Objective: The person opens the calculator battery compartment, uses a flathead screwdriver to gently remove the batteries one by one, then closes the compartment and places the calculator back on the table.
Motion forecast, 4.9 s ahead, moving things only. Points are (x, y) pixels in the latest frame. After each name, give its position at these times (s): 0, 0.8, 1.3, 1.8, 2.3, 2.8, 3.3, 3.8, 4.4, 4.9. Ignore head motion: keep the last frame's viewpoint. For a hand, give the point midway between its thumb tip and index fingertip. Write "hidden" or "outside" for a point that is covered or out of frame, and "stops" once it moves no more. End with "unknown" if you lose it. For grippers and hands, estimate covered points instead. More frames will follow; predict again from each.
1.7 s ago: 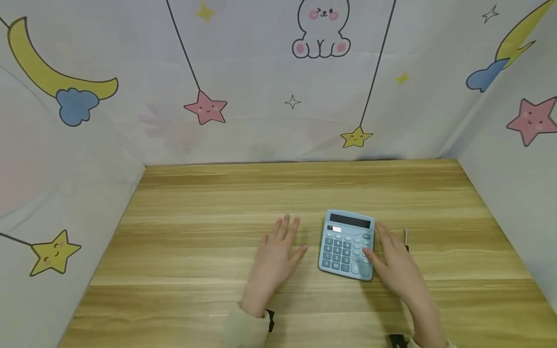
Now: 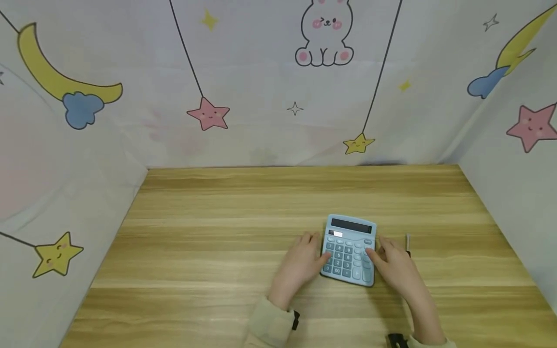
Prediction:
light blue calculator: (349, 249) (350, 250) (350, 250) (350, 250) (349, 250) (350, 250) (352, 248) (352, 245) (354, 241) (356, 239)
left hand: (319, 241) (324, 239) (325, 240) (326, 241) (324, 239) (325, 238) (327, 237) (329, 238) (330, 233) (329, 231)

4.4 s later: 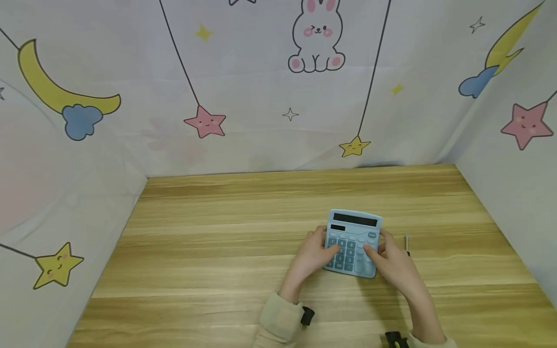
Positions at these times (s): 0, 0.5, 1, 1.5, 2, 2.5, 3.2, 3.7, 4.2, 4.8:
light blue calculator: (352, 243) (354, 240) (355, 236) (355, 232) (356, 229) (356, 229) (357, 227) (354, 229) (357, 231) (355, 242)
left hand: (328, 236) (327, 233) (326, 231) (325, 228) (325, 226) (326, 226) (328, 228) (333, 226) (332, 224) (332, 230)
right hand: (365, 235) (366, 233) (370, 230) (374, 224) (377, 223) (377, 226) (378, 229) (375, 231) (373, 228) (367, 235)

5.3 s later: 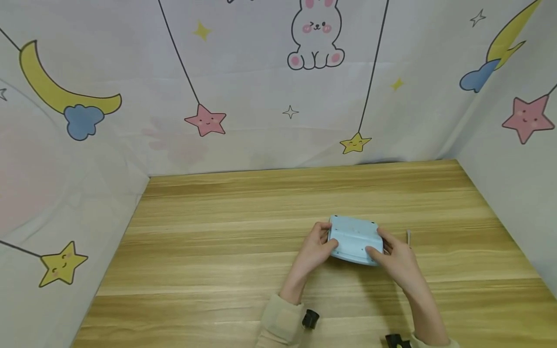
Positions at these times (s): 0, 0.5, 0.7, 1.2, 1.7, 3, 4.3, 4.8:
right hand: (366, 236) (364, 238) (364, 239) (362, 241) (361, 244) (361, 244) (348, 244) (348, 244)

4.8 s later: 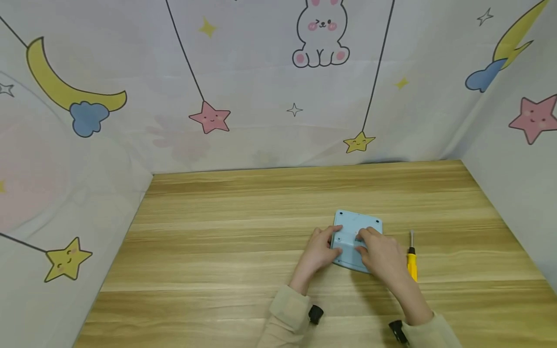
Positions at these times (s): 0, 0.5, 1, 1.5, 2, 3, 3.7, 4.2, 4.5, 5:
light blue battery cover: (353, 245) (353, 244) (353, 244) (353, 243) (353, 243) (358, 251) (355, 262) (354, 279) stops
right hand: (351, 243) (352, 243) (351, 242) (352, 240) (353, 239) (356, 244) (352, 256) (350, 268) (352, 269) (352, 272)

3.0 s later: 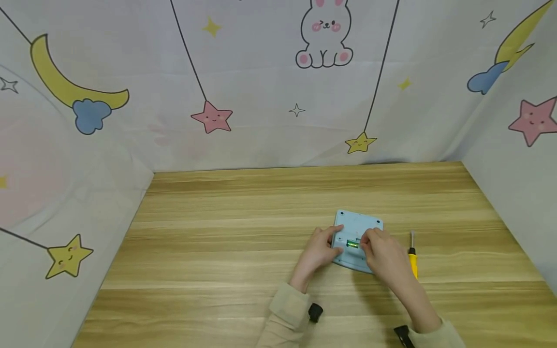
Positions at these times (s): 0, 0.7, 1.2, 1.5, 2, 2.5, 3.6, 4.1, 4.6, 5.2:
light blue battery cover: (359, 251) (356, 262) (354, 279) (355, 282) stops
right hand: (357, 244) (353, 256) (351, 268) (352, 269) (353, 272) (353, 267) (383, 246) (395, 249) (405, 259) (401, 264)

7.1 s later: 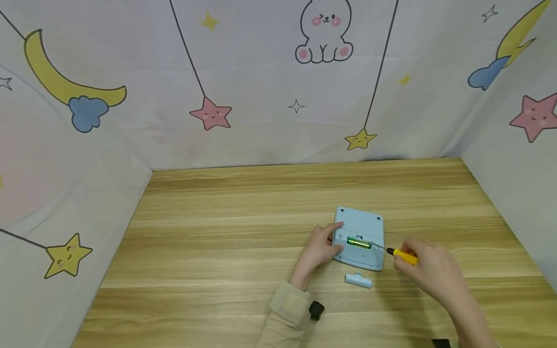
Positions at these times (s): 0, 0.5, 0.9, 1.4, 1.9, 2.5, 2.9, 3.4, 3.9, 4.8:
right hand: (392, 257) (391, 259) (387, 256) (382, 241) (389, 237) (401, 243) (403, 244) (399, 245) (397, 246) (402, 246)

